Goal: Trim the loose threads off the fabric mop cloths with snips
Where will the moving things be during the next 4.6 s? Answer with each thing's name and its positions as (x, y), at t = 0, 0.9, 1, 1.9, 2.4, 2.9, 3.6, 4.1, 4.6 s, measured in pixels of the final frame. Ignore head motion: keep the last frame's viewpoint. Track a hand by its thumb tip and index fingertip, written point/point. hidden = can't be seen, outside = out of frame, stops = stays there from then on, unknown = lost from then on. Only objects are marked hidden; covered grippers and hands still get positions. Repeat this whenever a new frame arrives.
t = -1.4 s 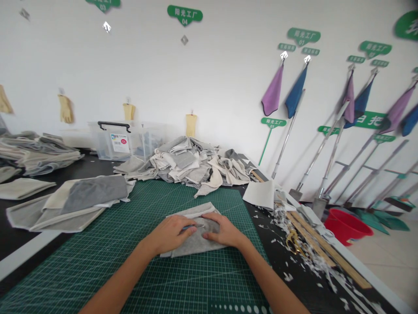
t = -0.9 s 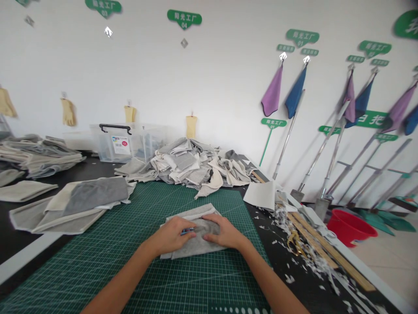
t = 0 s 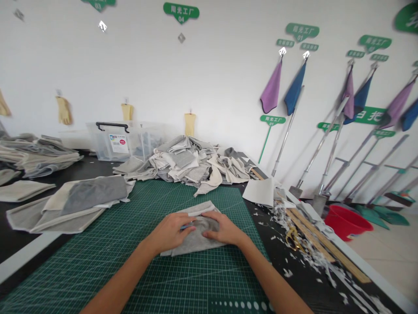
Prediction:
blue thread snips: (187, 226) (187, 227) (186, 226) (150, 208) (153, 207) (153, 210) stops
grey mop cloth: (195, 231) (195, 230) (195, 231) (192, 228) (187, 182) (86, 197) (85, 203) stops
grey mop cloth: hidden hidden hidden hidden hidden hidden hidden (172, 142) (179, 117)
left hand: (194, 228)/(198, 224) (194, 230)/(197, 227) (193, 228)/(197, 222) (153, 207)/(155, 204) (155, 208)/(157, 206) (154, 209)/(156, 208) (155, 208)/(157, 206) stops
right hand: (205, 237)/(203, 214) (205, 236)/(203, 214) (205, 237)/(202, 214) (191, 244)/(190, 214) (181, 186)/(184, 179) (107, 180)/(102, 169) (191, 214)/(187, 207) (181, 142)/(184, 131) (187, 111)/(187, 114)

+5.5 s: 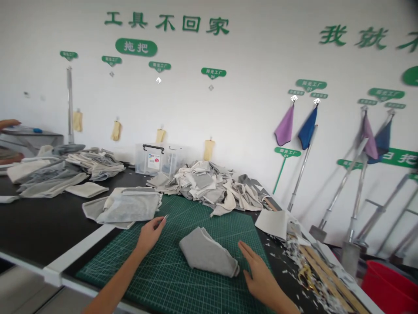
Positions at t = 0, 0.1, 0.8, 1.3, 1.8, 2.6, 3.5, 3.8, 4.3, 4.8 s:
blue thread snips: (160, 222) (162, 223) (201, 237) (197, 237) (198, 240) (198, 240) (194, 223) (196, 224) (205, 231) (200, 234)
left hand: (165, 221)/(166, 219) (167, 223)/(168, 221) (207, 241)/(211, 238) (205, 241)/(208, 236) (203, 243)/(207, 240) (203, 244)/(209, 240) (199, 226)/(202, 221) (202, 226)/(204, 221) (208, 233)/(212, 229) (203, 237)/(207, 231)
right hand: (249, 276)/(236, 247) (250, 279)/(237, 245) (216, 265)/(219, 239) (216, 261)/(218, 239) (216, 259)/(218, 238) (217, 256)/(218, 238) (225, 238)/(223, 231) (210, 243)/(212, 239) (212, 242)/(211, 241) (209, 242)/(210, 244)

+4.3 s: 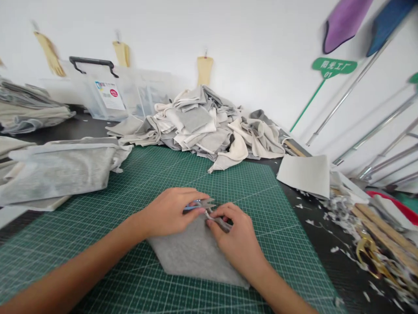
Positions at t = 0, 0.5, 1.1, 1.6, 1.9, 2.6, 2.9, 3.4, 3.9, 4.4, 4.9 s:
blue thread snips: (198, 205) (189, 208) (187, 208) (191, 212) (195, 214) (199, 215) (202, 214) (202, 215) (204, 213) (204, 211) (190, 206)
grey mop cloth: (194, 249) (196, 248) (199, 246) (201, 245) (203, 245) stops
left hand: (203, 208)/(211, 198) (194, 213)/(202, 201) (195, 213)/(204, 201) (195, 218)/(208, 203) (197, 219)/(210, 204) (196, 220)/(210, 206) (197, 218)/(210, 206) (196, 219)/(210, 208) (195, 218)/(209, 209) (195, 216)/(207, 206) (199, 219)/(206, 196)

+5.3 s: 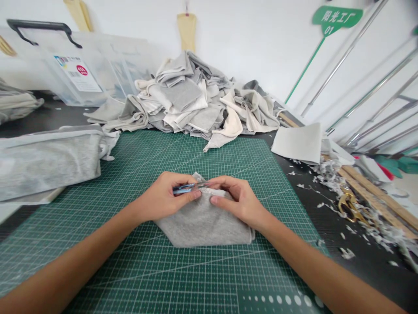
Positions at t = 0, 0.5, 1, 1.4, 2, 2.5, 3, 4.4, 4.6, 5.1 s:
left hand: (200, 193)/(197, 197) (199, 192)/(198, 196) (198, 193)/(193, 198) (198, 196)/(195, 199) (198, 197)/(196, 198) (198, 196)/(197, 196) (194, 193)/(198, 193) (191, 189)/(200, 178) (192, 186)/(200, 177) (195, 184)/(201, 177)
right hand: (211, 200)/(206, 185) (211, 195)/(204, 193) (300, 176)/(300, 173) (387, 222)/(384, 221) (389, 211)/(375, 206) (379, 234)/(362, 216) (216, 213)/(217, 184) (235, 183)/(227, 184) (236, 183)/(229, 183) (245, 202)/(235, 203)

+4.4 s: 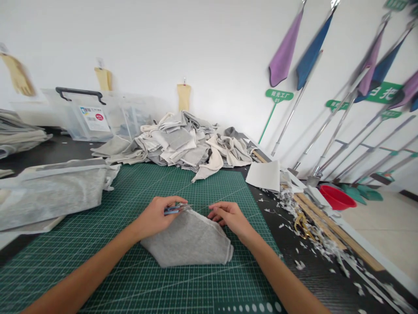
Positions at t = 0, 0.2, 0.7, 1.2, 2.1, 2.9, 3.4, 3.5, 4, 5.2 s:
blue thread snips: (176, 209) (175, 208) (175, 208) (175, 210) (176, 210) (223, 224) (225, 224) (225, 225) (229, 224) (224, 225)
grey mop cloth: (187, 240) (187, 240) (188, 240) (187, 241) (188, 241) (200, 249) (199, 248) (199, 250) (201, 249) (195, 248)
left hand: (180, 212)/(188, 204) (181, 210)/(187, 203) (184, 208)/(188, 203) (180, 212)/(189, 206) (179, 212)/(189, 205) (230, 232)/(229, 220) (233, 227)/(232, 221) (235, 229)/(232, 222) (238, 230)/(233, 223) (233, 229)/(228, 224)
right hand: (213, 207)/(208, 208) (214, 207)/(210, 208) (218, 220)/(213, 223) (224, 222)/(217, 223) (236, 235)/(225, 222) (239, 229)/(238, 223) (242, 226)/(240, 222) (243, 226)/(241, 221) (242, 225)/(240, 223) (247, 216)/(246, 216)

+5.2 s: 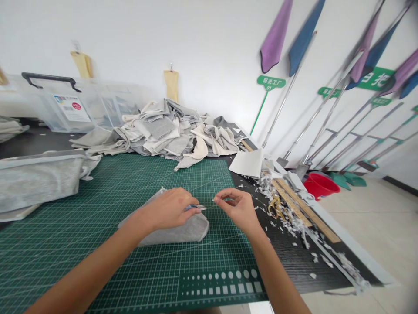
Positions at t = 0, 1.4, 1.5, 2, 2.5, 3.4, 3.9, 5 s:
blue thread snips: (195, 208) (161, 187) (162, 187) (155, 179) (142, 176) (146, 178) (149, 179) (155, 180)
grey mop cloth: (170, 229) (170, 221) (170, 221) (170, 221) (160, 217) (30, 159) (39, 171) (39, 171)
left hand: (201, 210)/(200, 207) (165, 186)/(168, 184) (166, 186)/(168, 184) (158, 178)/(161, 176) (145, 170)/(152, 173) (152, 179)/(155, 178) (150, 177)/(154, 179) (155, 177)/(160, 179)
right hand: (215, 198)/(216, 199) (291, 203)/(284, 199) (289, 202)/(286, 199) (224, 221)/(223, 206) (155, 229)/(156, 210) (21, 142)/(23, 124) (160, 168)/(157, 163) (159, 72)/(163, 74)

